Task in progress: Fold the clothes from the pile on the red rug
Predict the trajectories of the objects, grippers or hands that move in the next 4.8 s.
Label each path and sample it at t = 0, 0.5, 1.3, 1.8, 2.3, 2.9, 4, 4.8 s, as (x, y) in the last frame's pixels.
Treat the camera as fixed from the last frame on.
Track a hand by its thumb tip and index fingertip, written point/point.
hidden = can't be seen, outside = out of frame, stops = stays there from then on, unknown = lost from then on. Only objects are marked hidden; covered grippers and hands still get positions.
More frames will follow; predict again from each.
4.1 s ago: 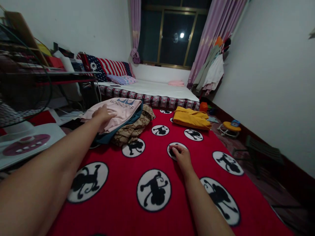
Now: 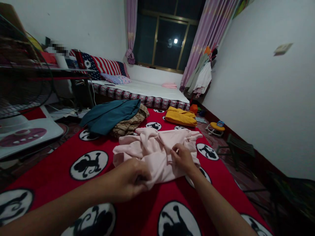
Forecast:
pale pink sweatshirt: (157, 152) (167, 179) (156, 169) (156, 173) (149, 174) (160, 133) (154, 170) (160, 166)
left hand: (145, 186)/(145, 189) (161, 163)/(169, 149) (104, 101)/(99, 101) (144, 145)/(146, 130) (132, 147)/(133, 140) (133, 158)/(143, 150) unknown
right hand: (172, 149)/(172, 151) (255, 174)/(258, 174) (205, 190)/(207, 179) (201, 180)/(207, 164) (215, 156)/(207, 143) (184, 166)/(180, 154) (215, 209)/(203, 203) (195, 140)/(201, 131)

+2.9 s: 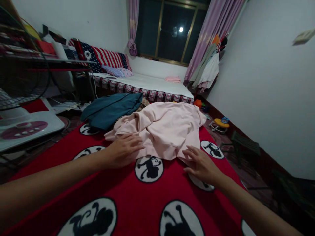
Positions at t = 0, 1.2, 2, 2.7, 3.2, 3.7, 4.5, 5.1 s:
pale pink sweatshirt: (162, 130) (156, 169) (162, 163) (162, 165) (163, 162) (161, 165) (168, 161) (168, 162)
brown patterned garment: (144, 104) (144, 104) (144, 104) (144, 104) (144, 104) (144, 104) (144, 104) (137, 113)
right hand: (187, 165)/(184, 152) (221, 213)/(208, 206) (199, 137)/(206, 128) (222, 149)/(218, 151) (194, 136)/(195, 134) (166, 131)/(164, 129) (159, 136)/(161, 126) (160, 138)/(157, 132)

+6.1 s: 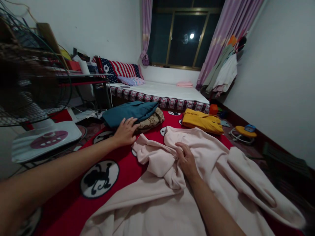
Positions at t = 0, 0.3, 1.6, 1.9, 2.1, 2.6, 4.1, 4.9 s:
pale pink sweatshirt: (185, 184) (184, 190) (170, 178) (174, 179) (175, 180) (175, 175) (172, 177) (171, 189)
brown patterned garment: (150, 121) (159, 116) stops
left hand: (136, 136)/(141, 126) (163, 168)/(164, 150) (157, 128)/(160, 124) (158, 132)/(158, 128) (159, 132)/(158, 132) (166, 127)/(165, 121) (180, 148)/(175, 138) (157, 153)/(156, 150)
right hand: (178, 148)/(175, 144) (188, 146)/(181, 142) (206, 144)/(209, 137) unknown

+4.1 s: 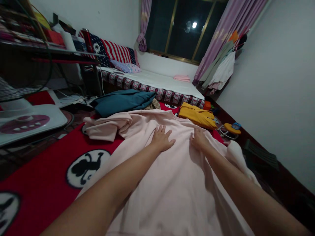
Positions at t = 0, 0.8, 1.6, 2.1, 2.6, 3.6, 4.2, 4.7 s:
pale pink sweatshirt: (165, 167) (165, 178) (160, 179) (162, 180) (162, 187) (164, 194) (173, 178) (166, 168)
left hand: (176, 140)/(171, 130) (153, 145)/(152, 141) (141, 124)/(142, 121) (169, 155)/(167, 143) (170, 155)/(167, 143) (100, 203)/(106, 211) (171, 154)/(174, 148) (171, 152)/(172, 142)
right hand: (192, 136)/(194, 128) (181, 154)/(182, 146) (181, 155)/(181, 148) (191, 151)/(187, 147) outside/(232, 224) (251, 226)/(242, 206) (230, 160)/(222, 154) (215, 145)/(219, 148)

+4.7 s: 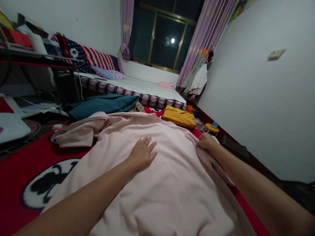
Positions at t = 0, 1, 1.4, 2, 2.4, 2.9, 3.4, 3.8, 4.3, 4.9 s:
pale pink sweatshirt: (153, 170) (152, 167) (152, 162) (150, 170) (148, 177) (154, 180) (164, 187) (161, 190) (171, 191) (169, 179)
left hand: (156, 152)/(156, 143) (153, 137)/(153, 127) (153, 126)/(154, 119) (155, 147)/(152, 136) (102, 149)/(96, 144) (83, 118)/(85, 117) (148, 146)/(155, 133) (72, 205)/(73, 194) outside (145, 145)/(143, 134)
right hand: (196, 142)/(200, 143) (165, 141)/(166, 135) (164, 141)/(168, 134) (163, 140)/(167, 134) (162, 148)/(166, 141) (161, 147)/(159, 141) (142, 164)/(137, 161) (152, 149)/(150, 147) (167, 143)/(164, 138) (183, 143)/(182, 136)

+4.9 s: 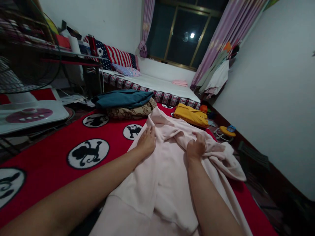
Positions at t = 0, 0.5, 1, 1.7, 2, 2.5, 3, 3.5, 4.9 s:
pale pink sweatshirt: (175, 170) (172, 163) (172, 154) (171, 151) (173, 152) (175, 158) (171, 158) (174, 164) (179, 159)
left hand: (156, 137)/(154, 127) (156, 139)/(154, 129) (156, 139)/(155, 128) (161, 141)/(159, 132) (161, 141)/(159, 132) (161, 141)/(159, 131) (161, 142)/(160, 132) (161, 142)/(161, 134) (153, 123)/(159, 121)
right hand: (192, 140)/(192, 133) (196, 130)/(195, 127) (164, 112)/(166, 114) (159, 111)/(161, 113) (160, 112)/(161, 113) (172, 123)/(175, 125) (174, 130)/(176, 126) (194, 142)/(187, 139) (139, 171)/(135, 153)

